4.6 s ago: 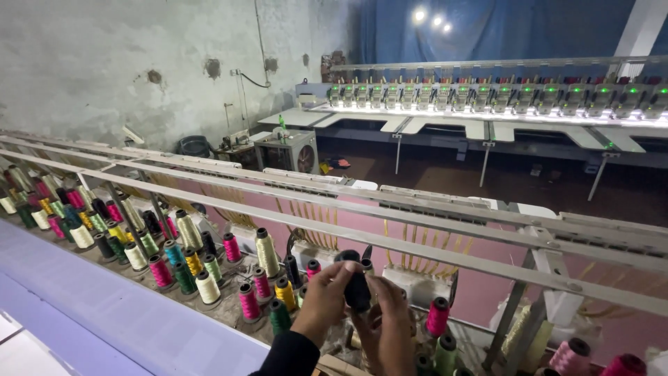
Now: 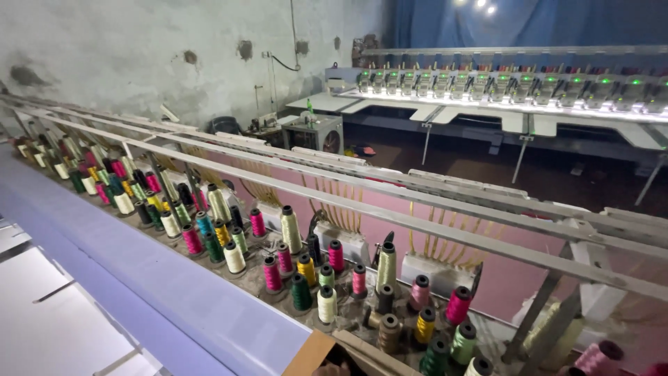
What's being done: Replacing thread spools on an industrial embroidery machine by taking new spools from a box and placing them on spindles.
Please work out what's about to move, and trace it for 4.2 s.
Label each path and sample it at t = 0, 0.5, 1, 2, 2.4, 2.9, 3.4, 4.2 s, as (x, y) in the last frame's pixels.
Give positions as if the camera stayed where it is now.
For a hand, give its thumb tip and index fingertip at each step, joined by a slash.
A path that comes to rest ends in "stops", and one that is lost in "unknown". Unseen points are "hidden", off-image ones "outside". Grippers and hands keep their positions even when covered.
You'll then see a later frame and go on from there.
pink thread spool: hidden (391, 341) (422, 332) (317, 295) (313, 296) (324, 319) (347, 349) (390, 344)

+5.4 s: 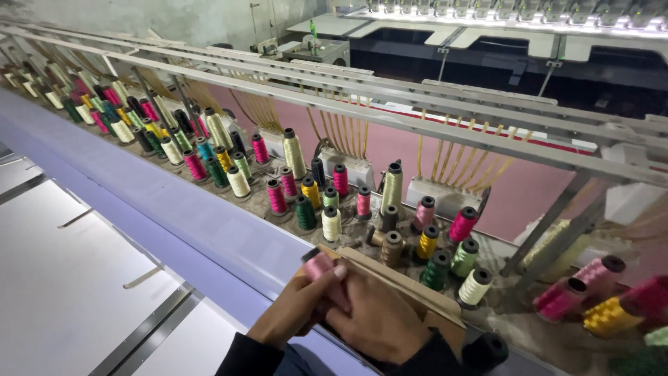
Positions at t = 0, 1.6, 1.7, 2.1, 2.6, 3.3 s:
pink thread spool: (326, 277) hidden (177, 205) (236, 176) (315, 161) (309, 168)
black thread spool: (317, 173) hidden (329, 159) (256, 178) (250, 191) (225, 202)
right hand: (326, 305)/(339, 293) (316, 163)/(330, 172) (320, 167)/(329, 175) (264, 176)/(280, 169) (253, 198)/(284, 195) (238, 209)/(250, 213)

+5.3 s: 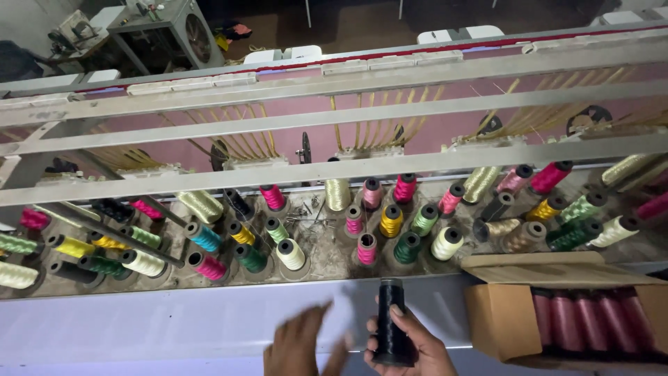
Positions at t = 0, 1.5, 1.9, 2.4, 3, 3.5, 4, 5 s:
black thread spool: (392, 322) (411, 335) (403, 337) (505, 297) (361, 221) (353, 233) (440, 294) (538, 318)
left hand: (344, 322)/(326, 285) (357, 212)/(358, 214) (391, 225)/(402, 236) (300, 239)/(319, 255) (317, 244)/(326, 255) (352, 269)/(357, 267) (311, 239)/(330, 242) (397, 234)/(396, 250)
right hand: (393, 310)/(380, 298) (407, 323)/(401, 316) (397, 338)/(391, 316) (517, 296)/(519, 279) (370, 244)/(384, 187) (342, 231)/(352, 212) (454, 260)/(450, 254) (508, 316)/(508, 312)

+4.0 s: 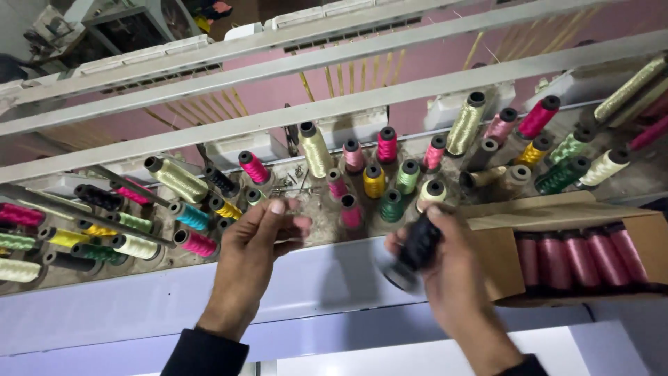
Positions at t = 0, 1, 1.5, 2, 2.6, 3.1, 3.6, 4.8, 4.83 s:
black thread spool: (414, 249) (519, 264) (496, 282) (475, 278) (426, 267) (416, 259) stops
pink thread spool: (528, 260) (528, 260) (528, 260) (528, 260) (528, 260) (528, 260) (515, 267) (469, 255) (438, 260)
left hand: (277, 205)/(299, 207) (369, 193)/(370, 210) (355, 156)/(366, 158) (345, 166)/(345, 165) (374, 262)/(368, 249) (407, 271)/(401, 242) (509, 270)/(490, 244) (450, 268)/(474, 272) (426, 258)/(459, 269)
right hand: (425, 213)/(423, 208) (488, 265)/(491, 261) (474, 283)/(492, 288) (444, 277)/(473, 278) (410, 266)/(419, 259) (467, 265)/(463, 241) (524, 259)/(535, 256) (481, 265)/(444, 231) (448, 274)/(425, 236)

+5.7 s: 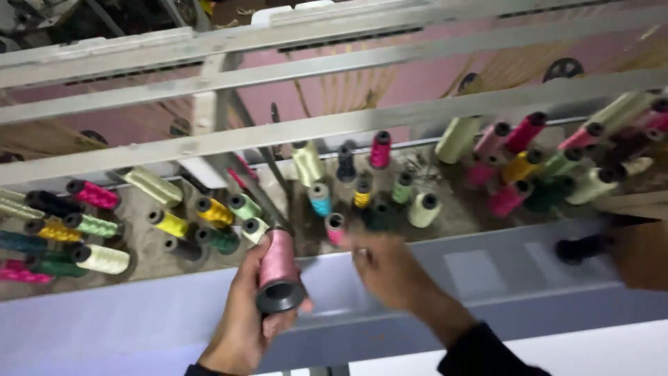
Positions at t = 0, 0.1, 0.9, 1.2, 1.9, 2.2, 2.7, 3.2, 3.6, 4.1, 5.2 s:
pink thread spool: (278, 269) (263, 258) (309, 213) (339, 153) (340, 161) stops
black thread spool: (345, 163) (345, 163) (368, 226) (366, 221) (354, 274) (334, 265) (343, 262) (355, 282) (464, 255) (312, 168) (410, 282)
left hand: (265, 234)/(298, 286) (253, 228)/(289, 278) (319, 222)/(318, 201) (352, 155)/(348, 157) (290, 263)/(309, 267) (297, 348)/(313, 354) (284, 288)/(281, 282) (322, 198)/(333, 203) (270, 197)/(286, 204) (312, 212)/(321, 213) (266, 211)/(283, 212)
right hand: (352, 251)/(341, 251) (346, 199)/(332, 197) (355, 213)/(371, 199) (347, 223)/(369, 202) (359, 242)/(342, 245) (335, 245)/(317, 251) (345, 244)/(331, 246) (348, 277)/(338, 272) (469, 238)/(478, 232) (306, 180)/(330, 141) (389, 279)/(385, 262)

